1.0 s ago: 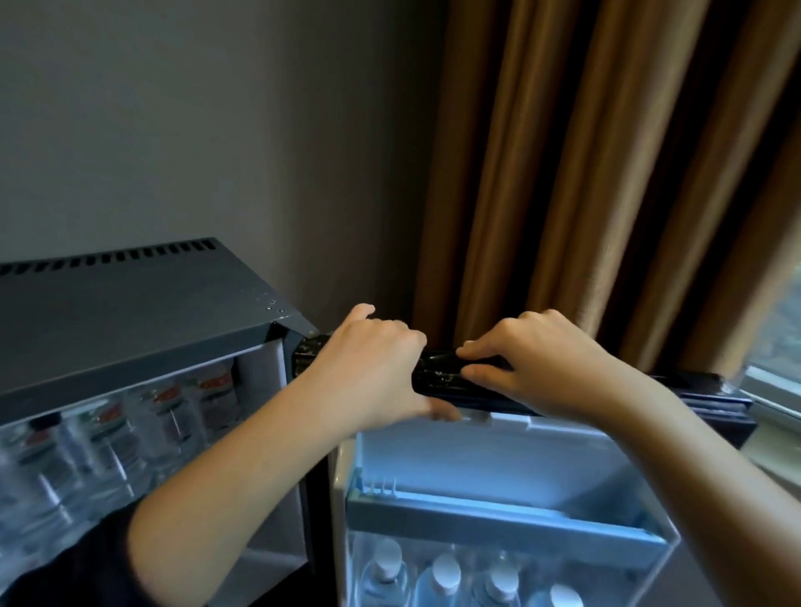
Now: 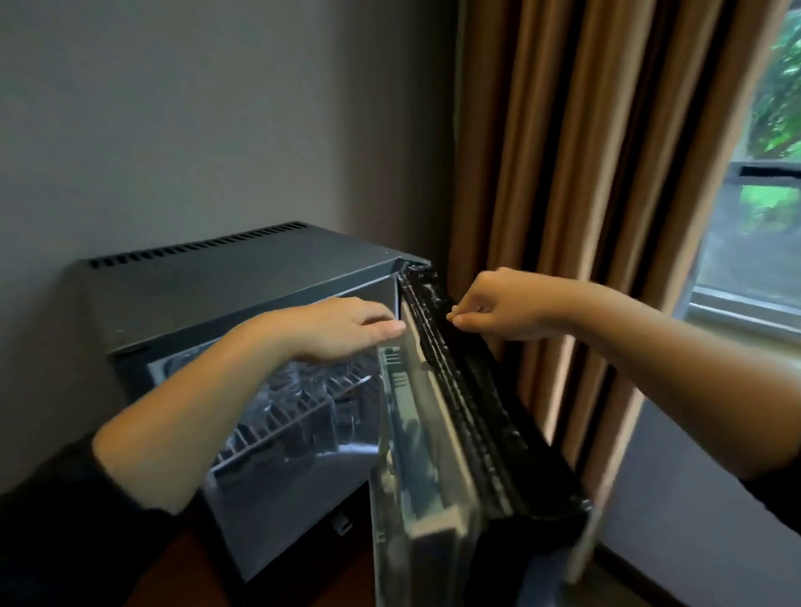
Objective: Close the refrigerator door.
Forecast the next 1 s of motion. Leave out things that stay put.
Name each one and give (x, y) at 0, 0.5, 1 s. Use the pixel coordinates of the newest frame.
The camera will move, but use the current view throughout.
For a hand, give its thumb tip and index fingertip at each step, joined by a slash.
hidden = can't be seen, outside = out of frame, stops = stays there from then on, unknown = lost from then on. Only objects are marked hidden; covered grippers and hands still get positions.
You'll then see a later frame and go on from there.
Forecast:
mini fridge door: (469, 451) (311, 443) (300, 420)
left hand: (407, 324)/(404, 325) (255, 345)/(254, 309) (229, 343)/(224, 293)
right hand: (449, 319)/(449, 324) (353, 318)/(338, 307) (330, 316)/(316, 288)

